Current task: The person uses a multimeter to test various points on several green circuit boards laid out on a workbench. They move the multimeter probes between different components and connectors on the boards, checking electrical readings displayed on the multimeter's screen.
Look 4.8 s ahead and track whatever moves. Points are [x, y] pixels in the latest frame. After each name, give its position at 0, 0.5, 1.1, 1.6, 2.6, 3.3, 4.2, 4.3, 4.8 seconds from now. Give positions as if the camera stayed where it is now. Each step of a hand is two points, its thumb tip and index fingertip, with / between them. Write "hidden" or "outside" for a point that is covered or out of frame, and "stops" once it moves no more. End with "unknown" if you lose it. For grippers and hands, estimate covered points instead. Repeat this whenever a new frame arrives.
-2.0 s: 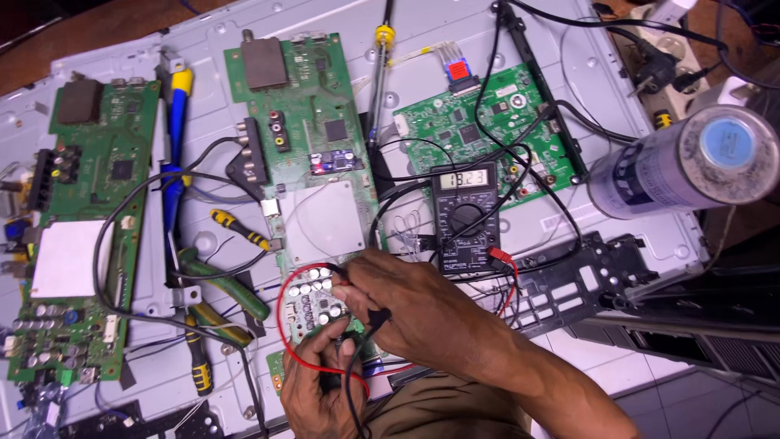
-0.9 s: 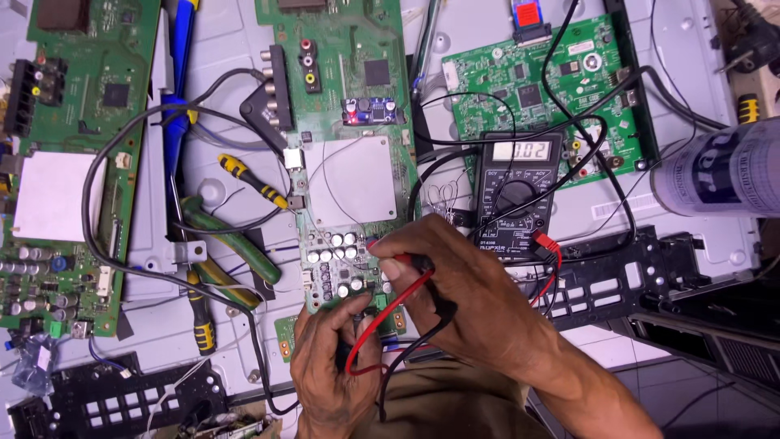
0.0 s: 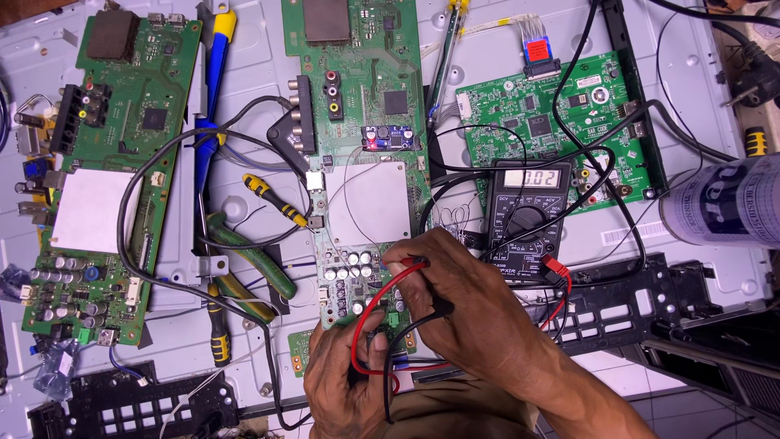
red multimeter probe: [408, 261] [401, 258] [396, 260] [405, 267] [423, 270] [399, 294] [332, 256] stops
black multimeter probe: [439, 304] [422, 296] [411, 297] [425, 307] [448, 314] [449, 344] [463, 326] stops
left hand: [376, 337]/[379, 314] [374, 335]/[374, 315] [373, 336]/[372, 316] [375, 339]/[373, 319] [382, 336]/[367, 315] [394, 299]/[388, 261] [367, 261]/[351, 251] stops
right hand: [407, 275]/[392, 262] [398, 271]/[386, 268] [394, 272]/[381, 270] [419, 298]/[397, 285] [411, 285]/[395, 269] [409, 314]/[389, 274] [421, 291]/[410, 265] stops

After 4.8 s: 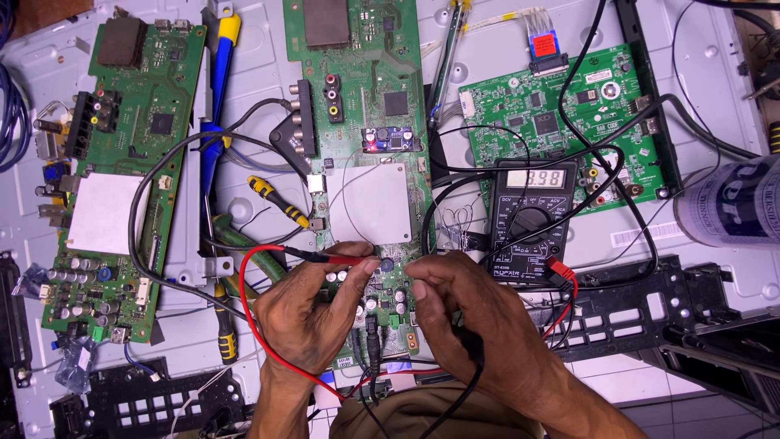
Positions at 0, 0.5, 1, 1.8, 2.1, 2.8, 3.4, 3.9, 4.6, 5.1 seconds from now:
black multimeter probe: [463, 333] [455, 332] [451, 340] [457, 337] [459, 338] [457, 337] [453, 340] [448, 341] stops
left hand: [371, 263]/[358, 253] [370, 261]/[357, 249] [360, 261]/[344, 264] [364, 266]/[349, 254] [365, 264]/[348, 268] [367, 266]/[350, 259] [363, 263]/[339, 273] [359, 260]/[342, 262] [362, 261]/[344, 258] [362, 263]/[349, 256]

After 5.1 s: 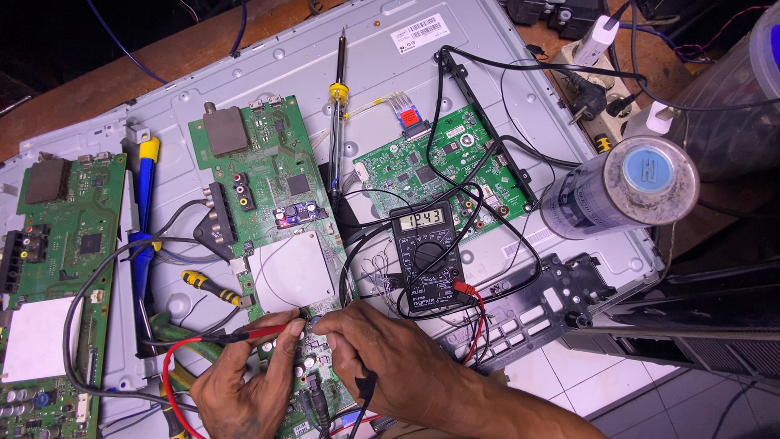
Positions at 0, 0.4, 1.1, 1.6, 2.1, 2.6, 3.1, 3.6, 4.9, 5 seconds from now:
red multimeter probe: [263, 332] [262, 336] [264, 345] [226, 307] [244, 289] [257, 291] [259, 291] [260, 292] [267, 285] [267, 287]
black multimeter probe: [363, 377] [364, 383] [307, 352] [234, 324] [232, 331] [247, 329] [250, 331] [251, 333] [264, 327] [263, 329]
thin black jumper wire: [378, 189] [378, 189] [378, 189] [365, 203] [334, 229] [336, 237] [332, 239] [328, 237] hidden hidden
left hand: [292, 326]/[278, 322] [294, 327]/[283, 317] [287, 357]/[283, 303] [254, 297]/[253, 288] [265, 279]/[264, 275] [273, 286]/[272, 273] [276, 287]/[273, 273] [277, 288]/[274, 271] [281, 285]/[278, 264] [281, 286]/[278, 265]
right hand: [336, 343]/[319, 329] [332, 350]/[317, 337] [254, 357]/[263, 326] [293, 245]/[277, 224] [298, 215]/[296, 219] [308, 231]/[291, 221] [317, 243]/[283, 225] [308, 233]/[284, 221] [311, 214]/[297, 218] [314, 204]/[278, 212]

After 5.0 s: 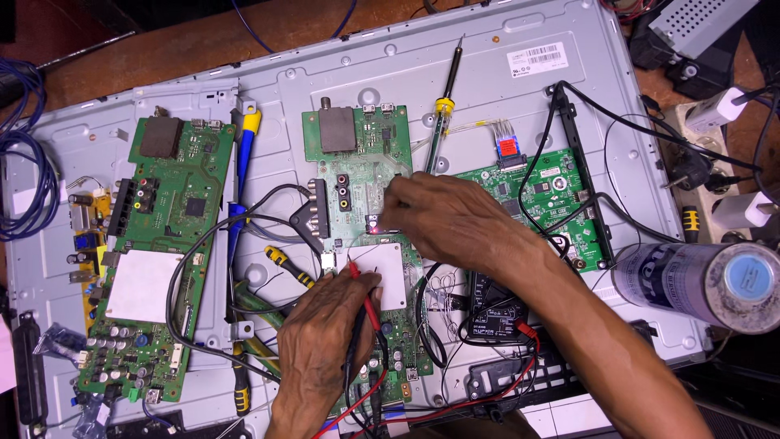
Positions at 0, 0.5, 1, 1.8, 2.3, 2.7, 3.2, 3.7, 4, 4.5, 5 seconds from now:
red multimeter probe: [363, 294] [363, 292] [362, 291] [361, 293] [361, 294] [362, 293] [364, 293] [363, 294] [362, 293] [364, 271] [374, 267]
black multimeter probe: [356, 332] [355, 331] [355, 328] [354, 330] [355, 331] [355, 330] [355, 331] [355, 332] [354, 331] [356, 336] [373, 329]
thin black jumper wire: hidden [405, 232] [398, 227] [396, 228] [395, 229] [395, 228] [393, 226] [397, 221] [399, 218] [388, 229] [393, 230]
left hand: [375, 295]/[376, 276] [373, 295]/[376, 276] [372, 297]/[375, 276] [374, 297]/[376, 277] [373, 297]/[375, 277] [372, 298]/[375, 277] [376, 296]/[375, 277] [376, 298]/[375, 277] [373, 296]/[375, 277] [359, 284]/[373, 248] [359, 294]/[381, 241]
right hand: [414, 222]/[383, 224] [406, 247]/[406, 243] [401, 234]/[412, 231] [400, 234]/[410, 234] [398, 235]/[409, 234] [399, 236]/[408, 237] [394, 229]/[416, 242] [397, 226]/[408, 214] [408, 222]/[400, 210] [397, 236]/[391, 226] [403, 236]/[396, 231]

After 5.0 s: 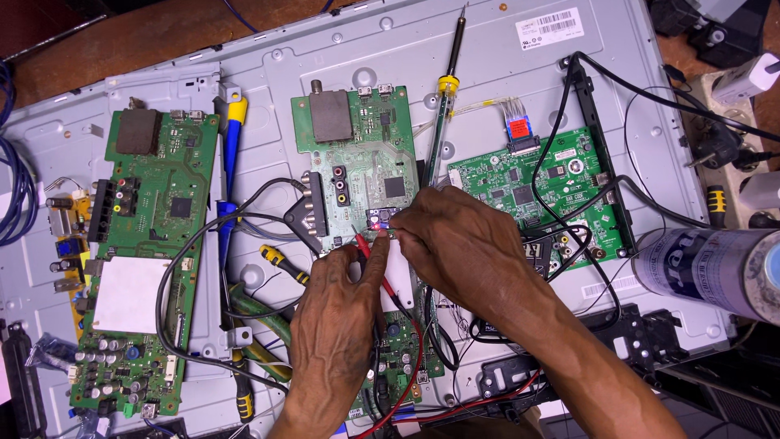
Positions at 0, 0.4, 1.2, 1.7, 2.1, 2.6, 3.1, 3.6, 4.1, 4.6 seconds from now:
left hand: [360, 295]/[381, 238] [357, 295]/[379, 236] [358, 290]/[378, 233] [353, 291]/[377, 231] [357, 289]/[377, 232] [359, 290]/[377, 233] [344, 298]/[375, 229] [353, 299]/[377, 230] [355, 294]/[379, 227] [359, 289]/[384, 230]
right hand: [405, 233]/[397, 228] [403, 232]/[405, 238] [396, 233]/[403, 230] [389, 229]/[406, 222] [389, 229]/[405, 203] [415, 227]/[408, 224] [398, 229]/[428, 249] [401, 228]/[442, 245] [397, 225]/[433, 252] [399, 231]/[430, 254]

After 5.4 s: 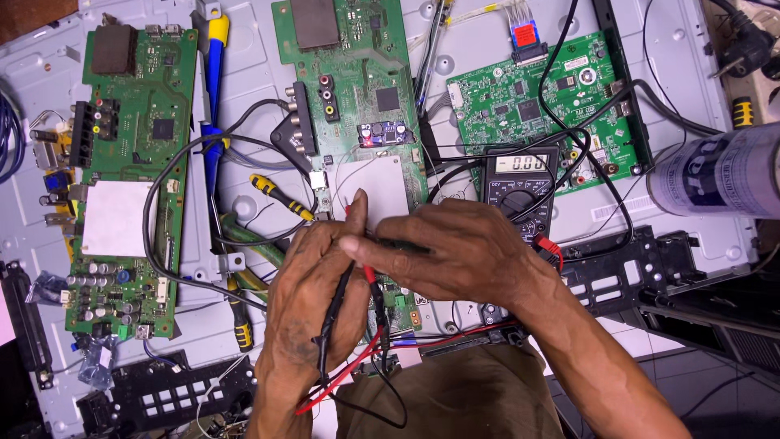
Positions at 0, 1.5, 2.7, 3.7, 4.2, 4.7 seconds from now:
red multimeter probe: [361, 250] [440, 276] [408, 222] [420, 242] [405, 223] [397, 220]
black multimeter probe: [338, 299] [352, 275] [376, 328] [381, 321] stops
left hand: [357, 254]/[360, 199] [367, 276]/[368, 261] [405, 311]/[409, 303] [405, 310]/[409, 306] [408, 309]/[413, 306] [411, 311]/[411, 307]
right hand: [386, 247]/[349, 245] [428, 286]/[427, 283] [383, 231]/[392, 230] [396, 242]/[406, 248] [382, 229]/[391, 233] [378, 231]/[387, 234]

